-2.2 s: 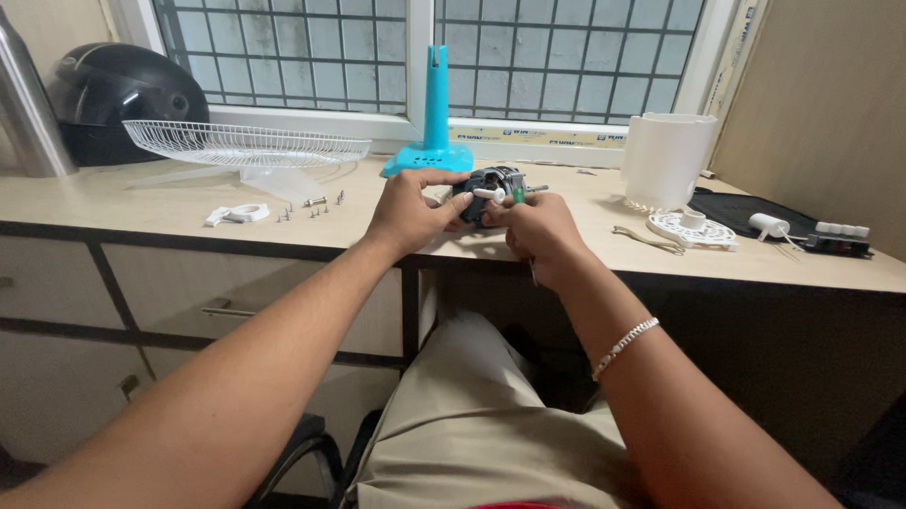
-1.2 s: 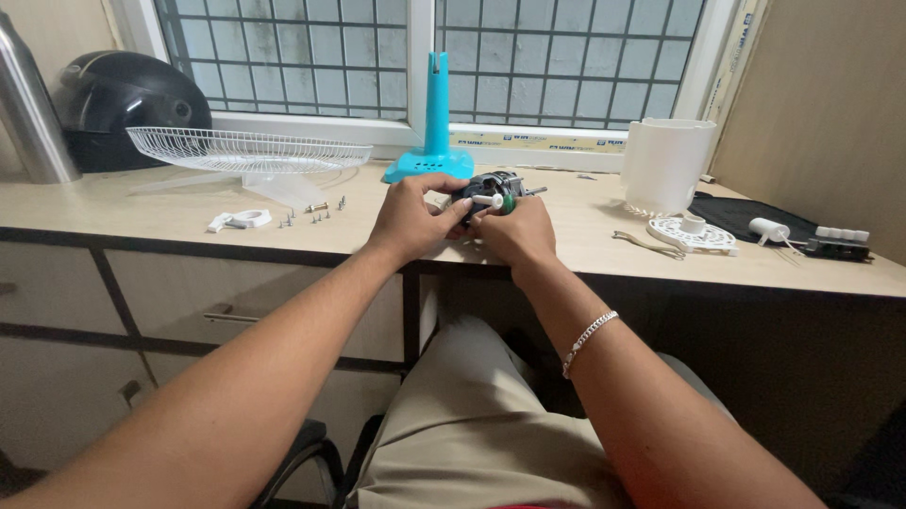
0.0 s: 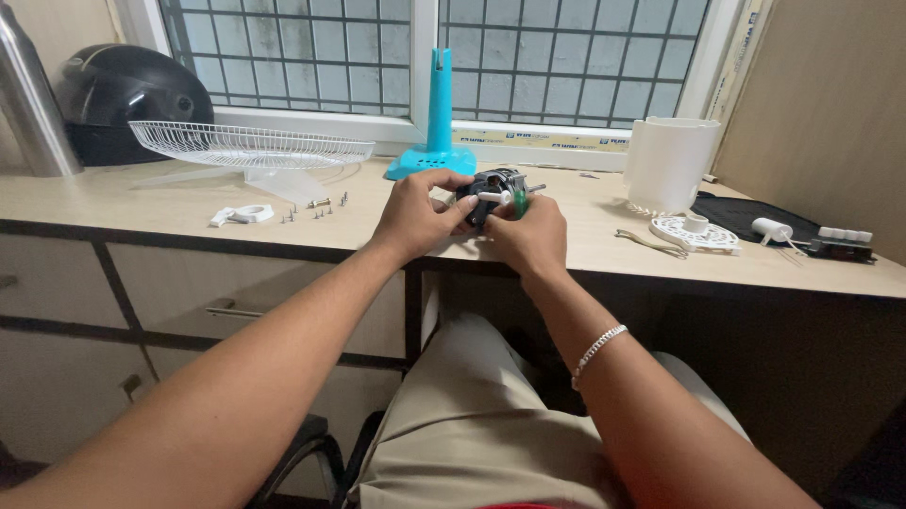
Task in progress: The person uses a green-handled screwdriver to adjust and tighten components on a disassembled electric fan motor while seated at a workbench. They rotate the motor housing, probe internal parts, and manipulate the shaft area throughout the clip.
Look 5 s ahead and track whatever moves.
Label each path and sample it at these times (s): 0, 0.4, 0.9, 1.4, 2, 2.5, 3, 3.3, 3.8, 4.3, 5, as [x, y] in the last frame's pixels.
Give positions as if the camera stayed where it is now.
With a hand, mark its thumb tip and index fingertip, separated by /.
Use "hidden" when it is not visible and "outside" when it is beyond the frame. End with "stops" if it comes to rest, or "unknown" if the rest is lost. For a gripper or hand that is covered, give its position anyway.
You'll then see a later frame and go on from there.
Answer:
green-handled screwdriver: [521, 208] [525, 211] [540, 224] [538, 207] [522, 214] [530, 221] [529, 223] [529, 223] [521, 223] stops
right hand: [489, 220]/[497, 223] [498, 207]/[496, 206] [528, 204]/[519, 192] [551, 188]/[560, 201] [530, 210]/[521, 214] [508, 219]/[514, 220] [503, 221]/[512, 222] [502, 219]/[513, 226] [500, 218]/[512, 213] [500, 224]/[521, 218] [498, 216]/[515, 213]

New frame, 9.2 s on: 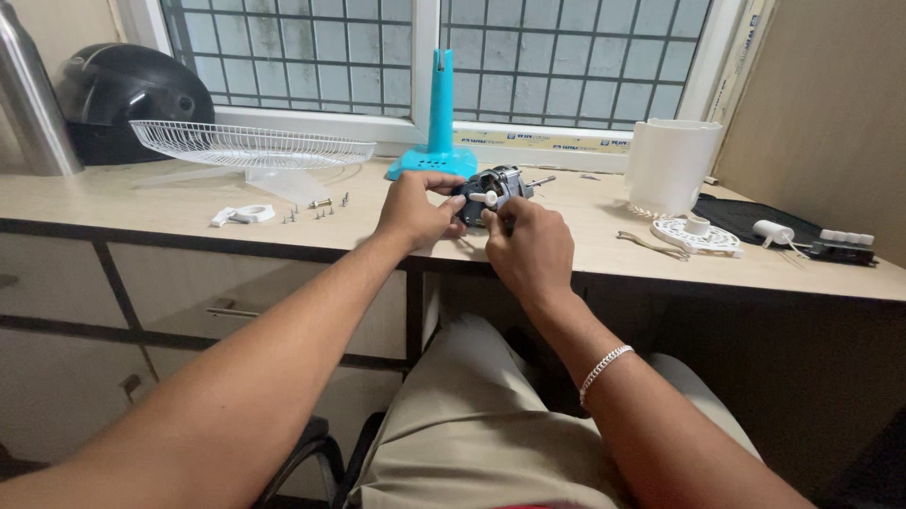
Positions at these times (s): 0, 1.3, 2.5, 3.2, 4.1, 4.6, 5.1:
right hand: [486, 213]/[500, 221] [487, 211]/[497, 220] [489, 219]/[500, 220] [490, 226]/[510, 214] [491, 214]/[505, 226] [493, 208]/[500, 240] [504, 206]/[513, 218]

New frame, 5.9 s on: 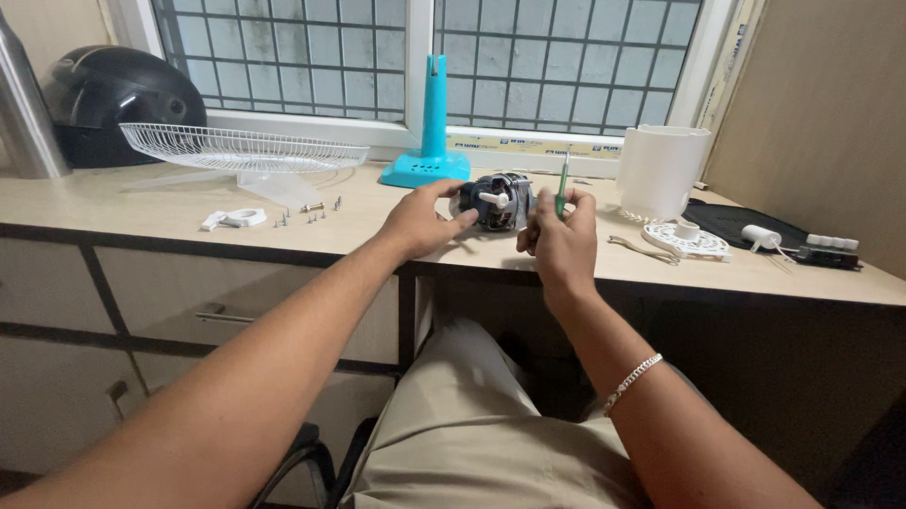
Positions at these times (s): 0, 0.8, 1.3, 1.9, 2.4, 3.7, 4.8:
green-handled screwdriver: [562, 189] [541, 198] [539, 194] [536, 196] [536, 197] [545, 199] [560, 196]
left hand: [472, 219]/[460, 185] [470, 227]/[467, 184] [462, 214]/[469, 190] [462, 218]/[468, 192] [467, 212]/[474, 190] [462, 217]/[461, 201] [470, 215]/[462, 213]
right hand: [545, 192]/[549, 198] [515, 199]/[511, 204] [519, 194]/[518, 206] [520, 194]/[521, 206] [515, 199]/[526, 197] [519, 202]/[525, 203] [536, 195]/[542, 198]

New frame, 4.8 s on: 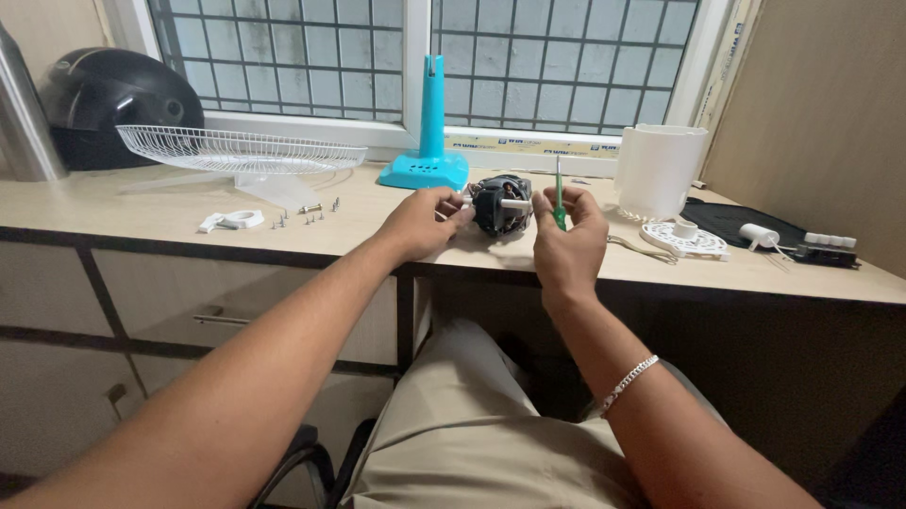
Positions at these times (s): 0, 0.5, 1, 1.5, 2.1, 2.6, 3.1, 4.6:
green-handled screwdriver: [559, 197] [580, 199] [573, 199] stops
left hand: [469, 216]/[462, 214] [467, 210]/[465, 209] [469, 213]/[457, 203] [469, 226]/[456, 207] [473, 239]/[468, 206] [471, 235]/[469, 208] [470, 232]/[460, 201] [472, 204]/[464, 213]
right hand: [535, 196]/[541, 198] [563, 195]/[560, 196] [556, 198]/[552, 203] [554, 197]/[550, 204] [554, 198]/[550, 205] stops

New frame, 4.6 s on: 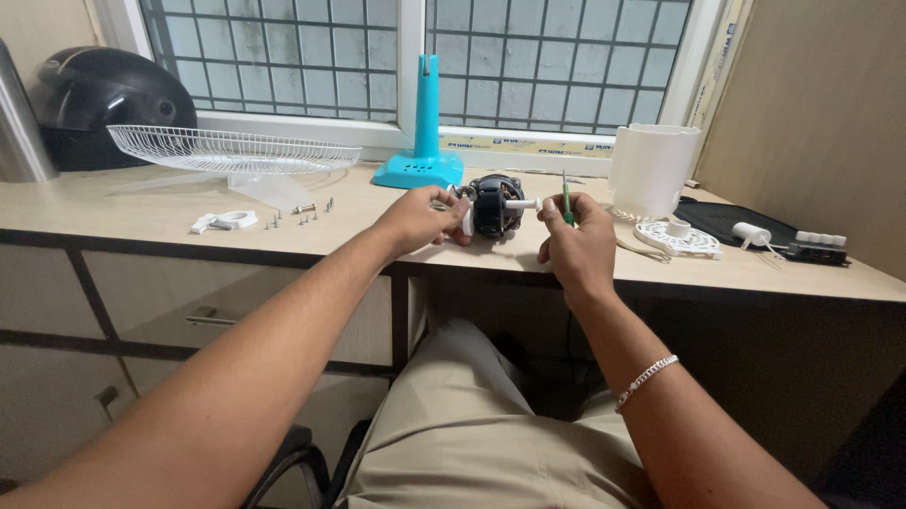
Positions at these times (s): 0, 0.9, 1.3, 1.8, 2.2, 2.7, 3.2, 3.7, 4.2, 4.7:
green-handled screwdriver: [566, 199] [565, 200] [565, 200] [564, 201] [565, 200] [563, 201] [558, 204] [547, 204] stops
left hand: [469, 203]/[461, 212] [470, 203]/[461, 210] [473, 208]/[457, 202] [469, 214]/[454, 199] [466, 219]/[452, 196] [464, 219]/[456, 200] [439, 192]/[423, 195] [485, 210]/[450, 186] [474, 203]/[445, 198] [465, 199]/[442, 181]
right hand: [546, 203]/[544, 210] [545, 203]/[544, 211] [545, 203]/[543, 212] [545, 202]/[544, 212] [544, 201]/[543, 212] [544, 202]/[542, 210] [538, 200]/[532, 209] [530, 210]/[524, 213] [528, 209]/[524, 214] [522, 211]/[520, 219]

